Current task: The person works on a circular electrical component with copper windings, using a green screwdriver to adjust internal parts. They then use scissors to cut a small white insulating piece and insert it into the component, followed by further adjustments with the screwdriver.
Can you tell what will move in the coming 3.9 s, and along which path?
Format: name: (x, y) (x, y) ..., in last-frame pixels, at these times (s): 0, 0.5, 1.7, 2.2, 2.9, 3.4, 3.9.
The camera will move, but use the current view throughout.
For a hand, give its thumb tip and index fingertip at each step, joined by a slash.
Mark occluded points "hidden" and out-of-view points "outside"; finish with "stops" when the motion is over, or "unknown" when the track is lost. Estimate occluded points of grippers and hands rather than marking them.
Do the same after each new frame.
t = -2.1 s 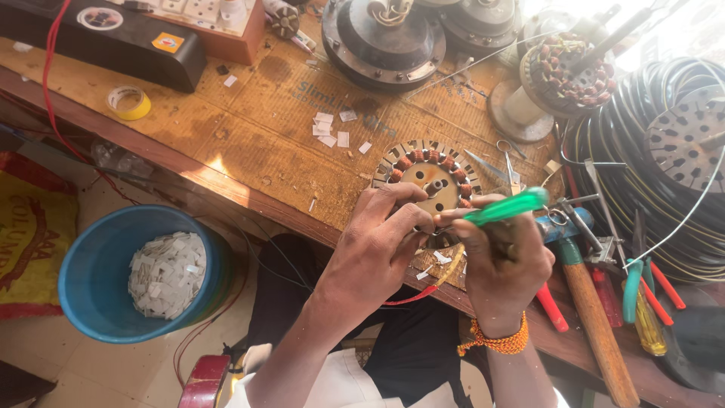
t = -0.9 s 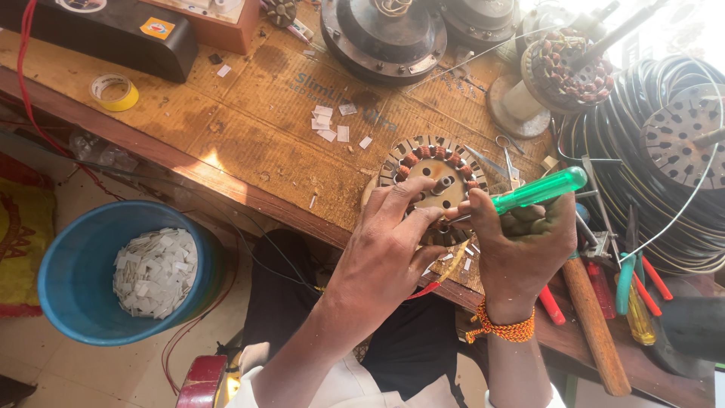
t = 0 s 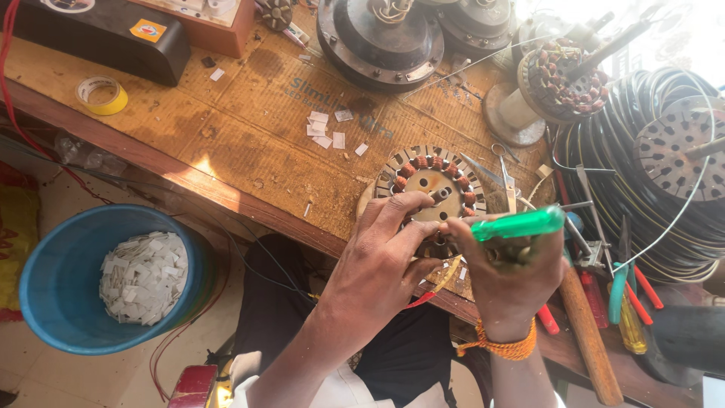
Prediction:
green-handled screwdriver: (512, 227) (624, 245) (514, 258) (498, 264) (493, 266) stops
circular stator with copper windings: (432, 196) (449, 213) (422, 198) (396, 184) (424, 186) stops
cream plastic spool with ribbed rim: (408, 213) (408, 213) (407, 229) (389, 220) stops
left hand: (441, 268)/(442, 225) (404, 249)/(398, 211) (408, 203)/(385, 159) (380, 151)/(368, 107) (409, 225)/(410, 208) (416, 201)/(404, 194) (413, 203)/(407, 190)
right hand: (451, 220)/(506, 216) (561, 231)/(589, 224) (490, 258)/(484, 253) (480, 263)/(472, 259) (473, 266)/(467, 258) stops

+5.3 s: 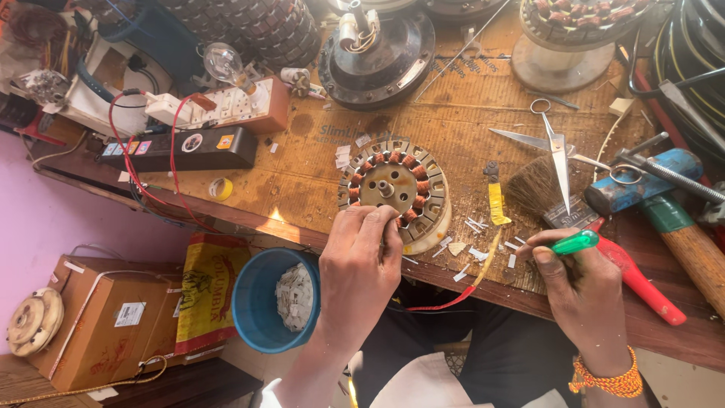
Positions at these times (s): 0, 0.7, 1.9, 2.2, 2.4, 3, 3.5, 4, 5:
green-handled screwdriver: (571, 244) (575, 241) (616, 242) (614, 243) (617, 241) (624, 239) (624, 240) (630, 243) (645, 249)
left hand: (392, 223)/(391, 210) (393, 225)/(388, 201) (394, 235)/(395, 204) (391, 234)/(407, 200) (395, 229)/(402, 197) (396, 242)/(388, 216) (395, 239)/(395, 215) (400, 243)/(397, 217) (404, 246)/(398, 220)
right hand: (538, 248)/(535, 242) (538, 247)/(537, 241) (573, 249)/(565, 238) (574, 248)/(565, 239) (575, 250)/(567, 239) (577, 244)/(570, 237) (581, 245)/(573, 238) (585, 246)/(577, 241) (605, 255)/(590, 242)

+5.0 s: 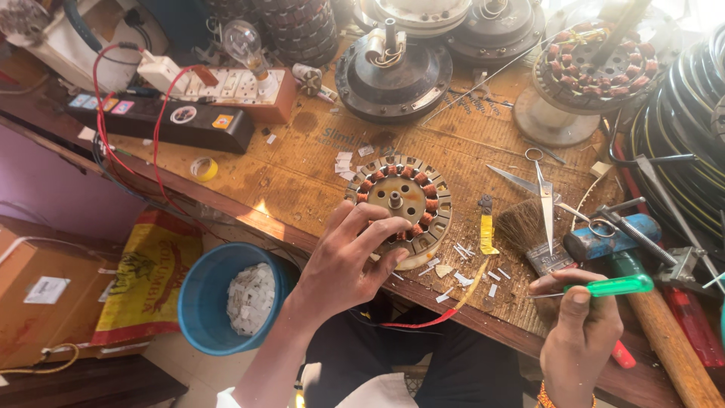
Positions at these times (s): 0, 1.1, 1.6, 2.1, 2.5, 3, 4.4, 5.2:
green-handled screwdriver: (612, 287) (605, 285) (611, 295) (614, 287) (594, 283) (580, 286) (487, 190) (429, 194)
left hand: (407, 252)/(406, 226) (410, 257)/(412, 228) (423, 262)/(411, 233) (405, 275)/(390, 235) (409, 267)/(401, 231) (418, 270)/(412, 234) (389, 259)/(400, 236) (390, 263)/(392, 234)
right hand: (581, 287)/(564, 276) (574, 295)/(556, 278) (585, 298)/(563, 280) (586, 293)/(567, 273) (568, 289)/(552, 272) (557, 294)/(540, 278) (446, 214)/(447, 165) (412, 225)/(404, 201)

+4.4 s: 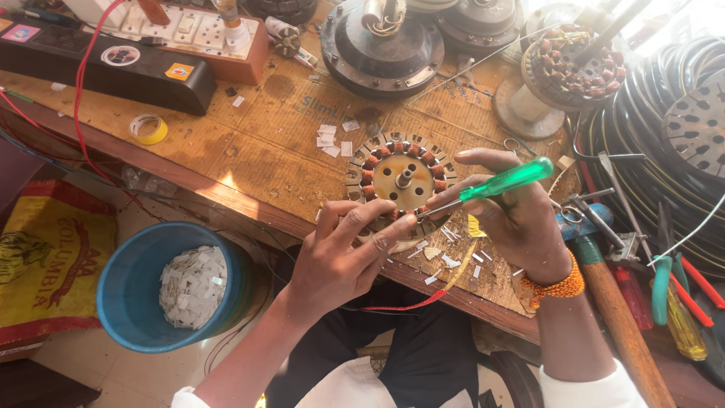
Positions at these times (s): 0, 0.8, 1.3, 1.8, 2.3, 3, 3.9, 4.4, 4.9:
green-handled screwdriver: (504, 181) (455, 179) (472, 182) (488, 186) (502, 179) (507, 176) (461, 212) (496, 190) (504, 185)
right hand: (463, 201)/(463, 154) (431, 210)/(427, 185) (447, 203)/(438, 172) (448, 207)/(453, 188) (449, 204)/(451, 185) (454, 199)/(459, 177) (428, 218)/(434, 202) (445, 206)/(450, 185) (449, 205)/(455, 185)

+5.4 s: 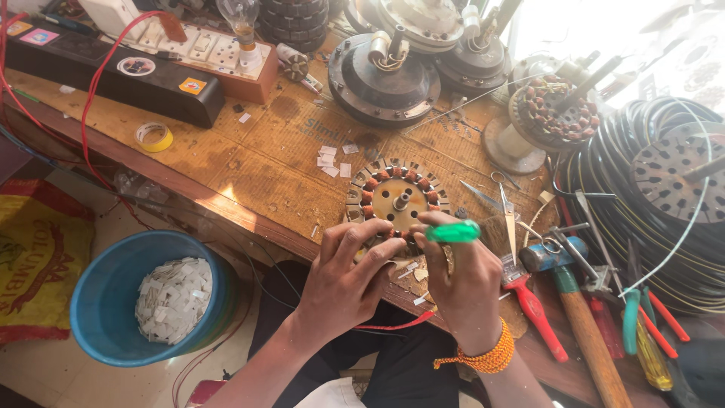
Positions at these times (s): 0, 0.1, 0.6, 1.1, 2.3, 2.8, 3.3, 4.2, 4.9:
green-handled screwdriver: (450, 232) (446, 220) (532, 216) (494, 214) (516, 200) stops
circular stator with copper windings: (398, 205) (400, 206) (413, 204) (391, 190) (398, 253) (479, 308) (478, 294) (378, 220) (375, 222)
cream plastic spool with ribbed rim: hidden hidden (381, 217) (381, 217) (381, 217) (381, 217) (384, 160) (295, 96) (299, 95)
left hand: (389, 269)/(400, 241) (392, 269)/(401, 239) (413, 198)/(407, 152) (411, 260)/(420, 163) (327, 221)/(409, 210) (404, 286)/(390, 251) (369, 163)/(359, 143) (257, 72)/(263, 74) (352, 238)/(338, 208)
right hand: (425, 234)/(430, 223) (425, 234)/(432, 216) (535, 244)/(548, 232) (523, 225)/(528, 233) (501, 302)/(519, 254) (518, 291)/(531, 264) (510, 291)/(525, 274) (403, 195)/(412, 185) (420, 221)/(424, 212)

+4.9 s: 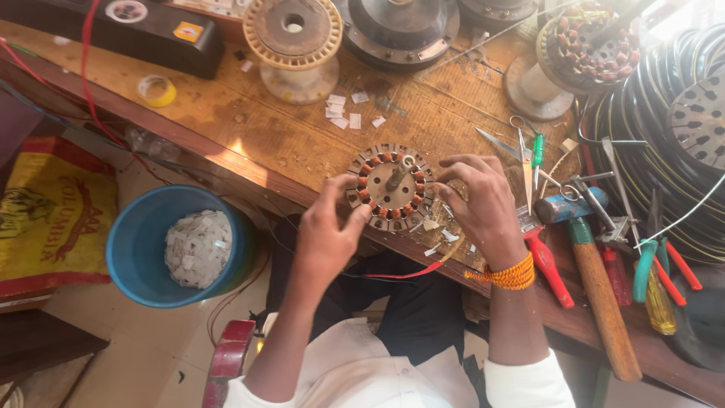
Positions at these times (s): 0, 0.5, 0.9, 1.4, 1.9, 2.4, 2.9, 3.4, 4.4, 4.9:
circular stator with copper windings: (391, 187) (397, 189) (401, 188) (404, 195) stops
steel scissors: (526, 158) (526, 158) (526, 158) (526, 158) (526, 158) (526, 158) (526, 158) (526, 158) (633, 253) (299, 298)
small white insulating paper piece: (355, 121) (355, 121) (355, 121) (355, 121) (355, 121) (331, 182) (307, 240) (346, 296) hidden hidden
left hand: (367, 206)/(351, 176) (368, 189)/(357, 156) (356, 197)/(359, 169) (344, 199)/(347, 188) (371, 126)/(379, 105) (357, 229)/(361, 179) (327, 238)/(322, 235) (358, 295)/(351, 288) (355, 295)/(361, 296) (261, 260)/(272, 259)
right hand: (437, 187)/(442, 177) (408, 253)/(413, 247) (412, 278)/(413, 274) (588, 271)/(584, 269) (591, 263)/(583, 264) (589, 275)/(584, 275) (608, 275)/(600, 275) (570, 189)/(566, 158) (546, 279)/(535, 260) (328, 317)/(331, 298)

